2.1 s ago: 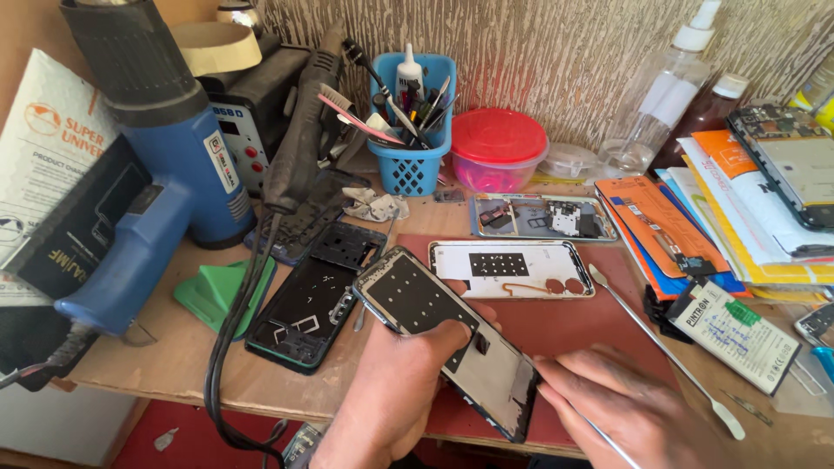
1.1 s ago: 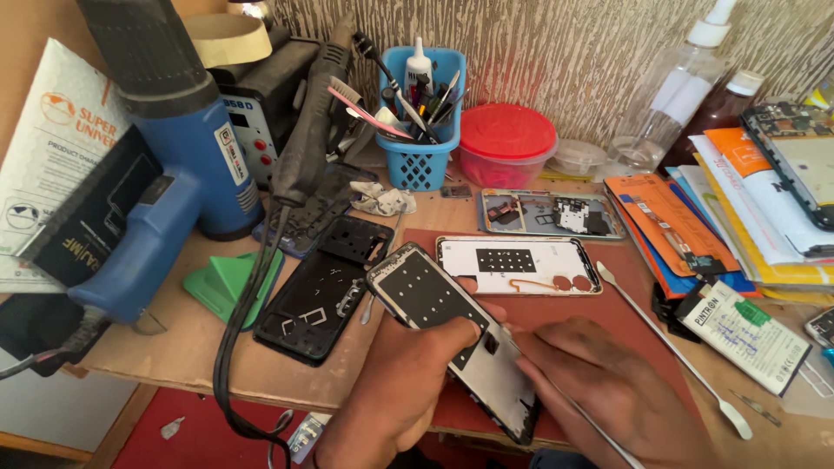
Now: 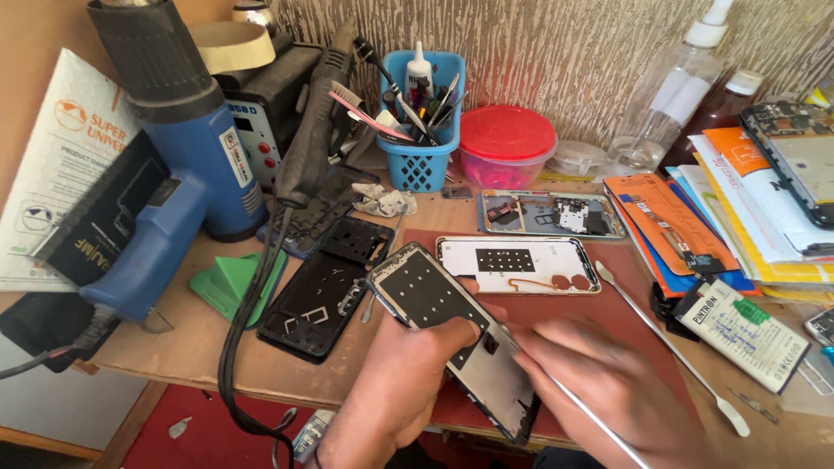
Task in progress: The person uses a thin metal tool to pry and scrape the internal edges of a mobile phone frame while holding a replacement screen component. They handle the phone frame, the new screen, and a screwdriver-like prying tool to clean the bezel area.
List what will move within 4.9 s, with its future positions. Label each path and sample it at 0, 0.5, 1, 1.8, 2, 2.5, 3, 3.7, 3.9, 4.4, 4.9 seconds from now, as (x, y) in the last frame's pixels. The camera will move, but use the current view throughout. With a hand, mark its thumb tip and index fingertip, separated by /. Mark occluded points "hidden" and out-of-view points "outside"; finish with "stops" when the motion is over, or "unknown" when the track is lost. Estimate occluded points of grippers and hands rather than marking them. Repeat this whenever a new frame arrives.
phone frame with black dotted pad: (456, 339) (457, 343) (460, 342) (456, 345) (455, 343) (459, 345) (455, 347) (463, 344) (462, 346) (460, 346) (469, 352)
thin metal pry tool: (586, 410) (584, 411) (576, 401) (556, 382) (569, 400) (564, 365) (582, 384) (571, 405) (580, 400) (660, 439) (627, 414)
left hand: (474, 326)/(478, 290) (473, 329)/(475, 294) (474, 326)/(476, 289) (473, 336)/(476, 290) (473, 335)/(476, 293) (474, 340)/(477, 292) (474, 345)/(478, 302) (475, 344)/(483, 311) (480, 345)/(483, 321) (477, 343)/(482, 297) (464, 304)/(474, 296)
right hand: (528, 372)/(522, 339) (526, 367)/(518, 337) (517, 357)/(505, 321) (482, 324)/(468, 284) (516, 360)/(499, 320) (480, 312)/(475, 281) (498, 321)/(481, 275) (519, 371)/(515, 346) (513, 356)/(516, 345) (631, 426)/(622, 401) (606, 461)/(599, 429)

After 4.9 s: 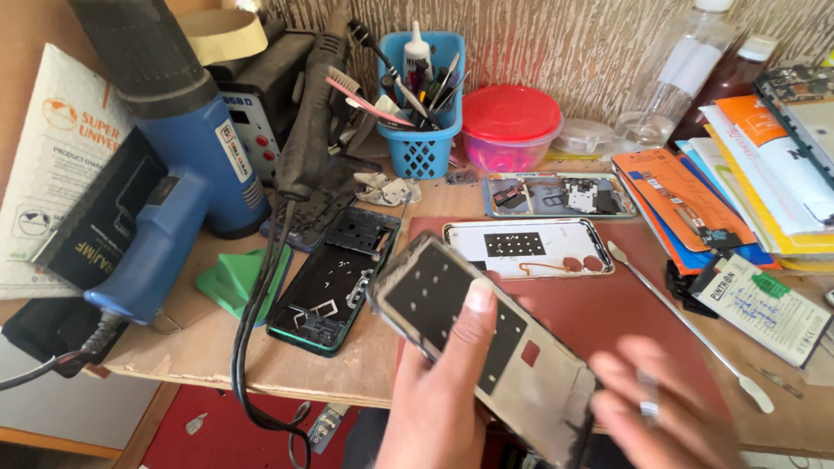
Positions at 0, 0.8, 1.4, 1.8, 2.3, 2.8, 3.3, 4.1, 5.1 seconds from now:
phone frame with black dotted pad: (486, 341) (529, 366) (539, 391) (539, 390) (539, 390) (541, 392) (539, 396) (530, 379) (530, 378)
thin metal pry tool: (648, 397) (642, 397) (725, 425) (726, 451) (730, 456) (727, 458) outside (764, 442) (742, 446)
left hand: (479, 292)/(488, 283) (542, 407)/(553, 378) (566, 436)/(581, 409) (573, 432)/(582, 405) (573, 433)/(581, 406) (575, 439)/(582, 410) (569, 448)/(584, 411) (553, 421)/(562, 386) (549, 424)/(561, 390)
right hand: (626, 444)/(618, 413) (640, 454)/(628, 398) (673, 396)/(669, 373) (677, 422)/(670, 403) (686, 432)/(675, 406) (697, 443)/(680, 413) (684, 442)/(663, 415) (705, 422)/(695, 396) (680, 414)/(674, 398)

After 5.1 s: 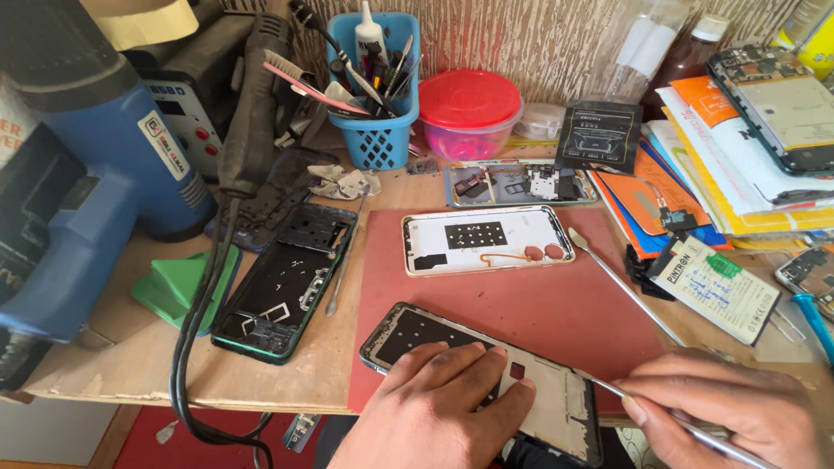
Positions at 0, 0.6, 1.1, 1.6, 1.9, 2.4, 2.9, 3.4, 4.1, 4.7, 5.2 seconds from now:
thin metal pry tool: (691, 427) (704, 412) (690, 420) (686, 418) (691, 420) (691, 422) (683, 425) (658, 414) (616, 408) (620, 410) (616, 400)
left hand: (502, 423)/(514, 387) (499, 427)/(511, 396) (500, 423)/(511, 394) (499, 419)/(510, 393) (498, 420)/(509, 392) (496, 420)/(510, 392) (498, 424)/(509, 394) (500, 427)/(511, 396) (493, 432)/(504, 399) stops
right hand: (633, 400)/(627, 384) (615, 380)/(608, 371) (616, 393)/(609, 372) (617, 391)/(614, 371) (625, 391)/(621, 371) (626, 393)/(621, 374) (613, 391)/(612, 373) (578, 388)/(578, 371) (545, 375)/(541, 358) (543, 376)/(538, 360) (524, 369)/(515, 350)

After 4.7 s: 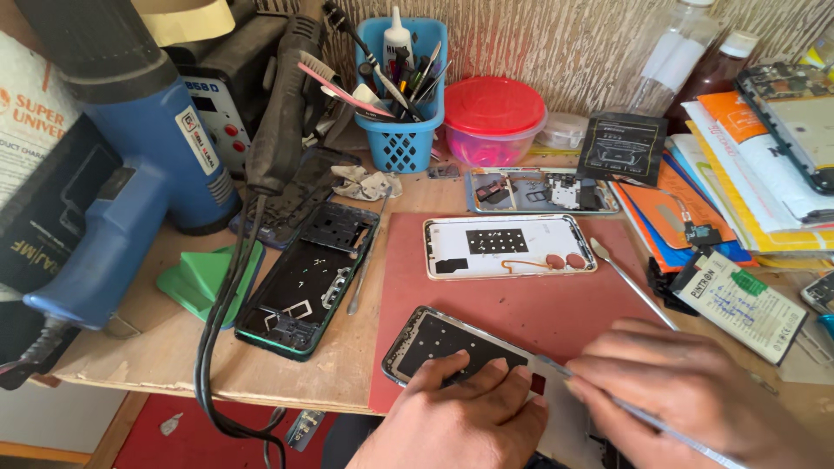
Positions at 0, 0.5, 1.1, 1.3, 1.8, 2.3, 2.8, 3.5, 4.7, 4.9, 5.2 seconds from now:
thin metal pry tool: (652, 421) (648, 411) (627, 387) (628, 387) (597, 376) (577, 371) (564, 355) (550, 271) (534, 276) stops
left hand: (519, 437)/(527, 406) (520, 436)/(528, 408) (515, 426)/(520, 404) (516, 430)/(524, 405) (511, 436)/(511, 421) (505, 442)/(507, 427) (513, 438)/(508, 427) (512, 422)/(504, 409) (517, 426)/(510, 418) stops
right hand: (571, 384)/(567, 367) (552, 376)/(543, 356) (539, 367)/(533, 352) (528, 365)/(522, 350) (503, 357)/(500, 343) (488, 347)/(488, 336) (478, 344)/(477, 335) (471, 301)/(470, 323) (447, 306)/(456, 309) (455, 309)/(462, 318) (447, 301)/(460, 315)

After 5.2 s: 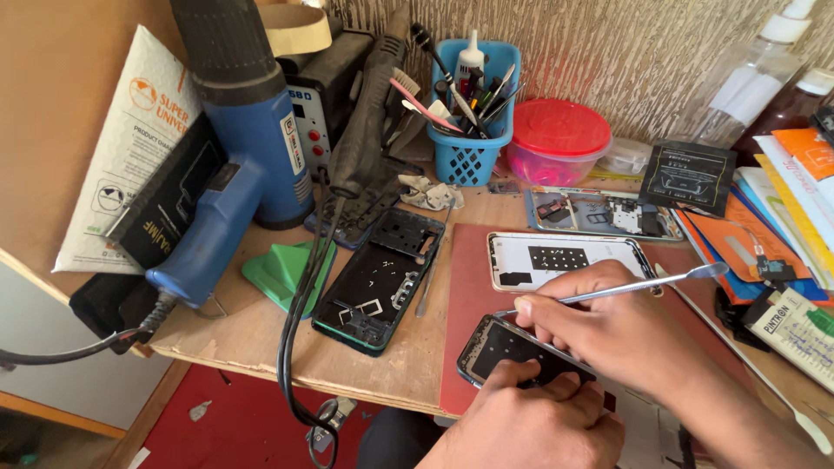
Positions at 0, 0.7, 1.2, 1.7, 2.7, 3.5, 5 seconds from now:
phone frame with black dotted pad: (572, 401) (569, 400) (553, 413) (557, 401) (540, 420) (551, 416) (546, 404)
thin metal pry tool: (612, 290) (610, 289) (604, 291) (691, 336) (698, 426) (733, 423) (754, 445)
left hand: (588, 438)/(578, 430) (580, 450)/(582, 436) outside/(554, 452) (515, 460)/(561, 420) (511, 426)/(484, 435) (532, 429)/(516, 430) (623, 411)/(526, 363)
right hand: (521, 311)/(530, 326) (531, 306)/(522, 321) (527, 310)/(516, 326) (623, 304)/(570, 264) (641, 397)/(640, 374) (637, 393)/(626, 376) (641, 406)/(637, 393)

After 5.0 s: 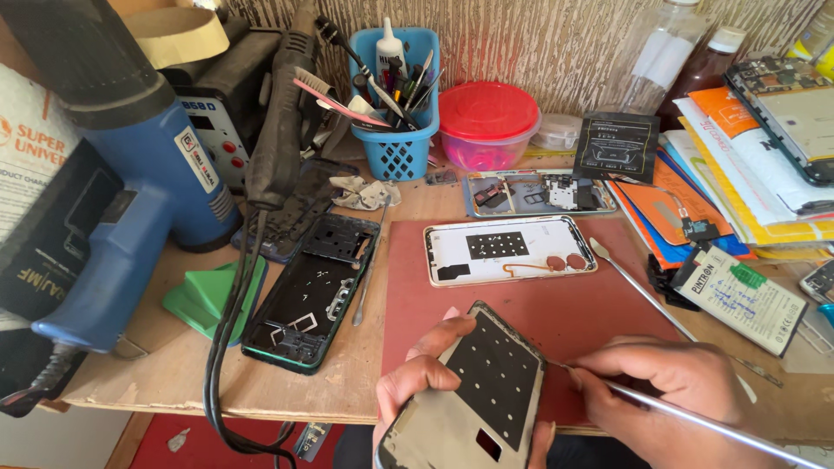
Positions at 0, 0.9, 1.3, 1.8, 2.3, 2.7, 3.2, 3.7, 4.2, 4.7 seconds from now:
thin metal pry tool: (684, 414) (671, 418) (672, 418) (664, 419) (665, 409) (655, 409) (654, 411) (654, 402) (658, 395) (660, 388)
left hand: (547, 406)/(446, 370) (538, 407)/(434, 362) (528, 405)/(435, 359) (528, 409)/(429, 369) (522, 419)/(432, 370) (527, 416)/(440, 355) (526, 411)/(432, 359) (526, 416)/(432, 372) (526, 414)/(430, 367) (523, 423)/(436, 369)
right hand: (579, 389)/(575, 376) (569, 378)/(559, 359) (573, 381)/(561, 362) (562, 380)/(554, 361) (560, 372)/(551, 355) (554, 371)/(543, 352) (554, 369)/(548, 345) (554, 367)/(547, 346) (548, 365)/(540, 343) (542, 359)/(537, 340)

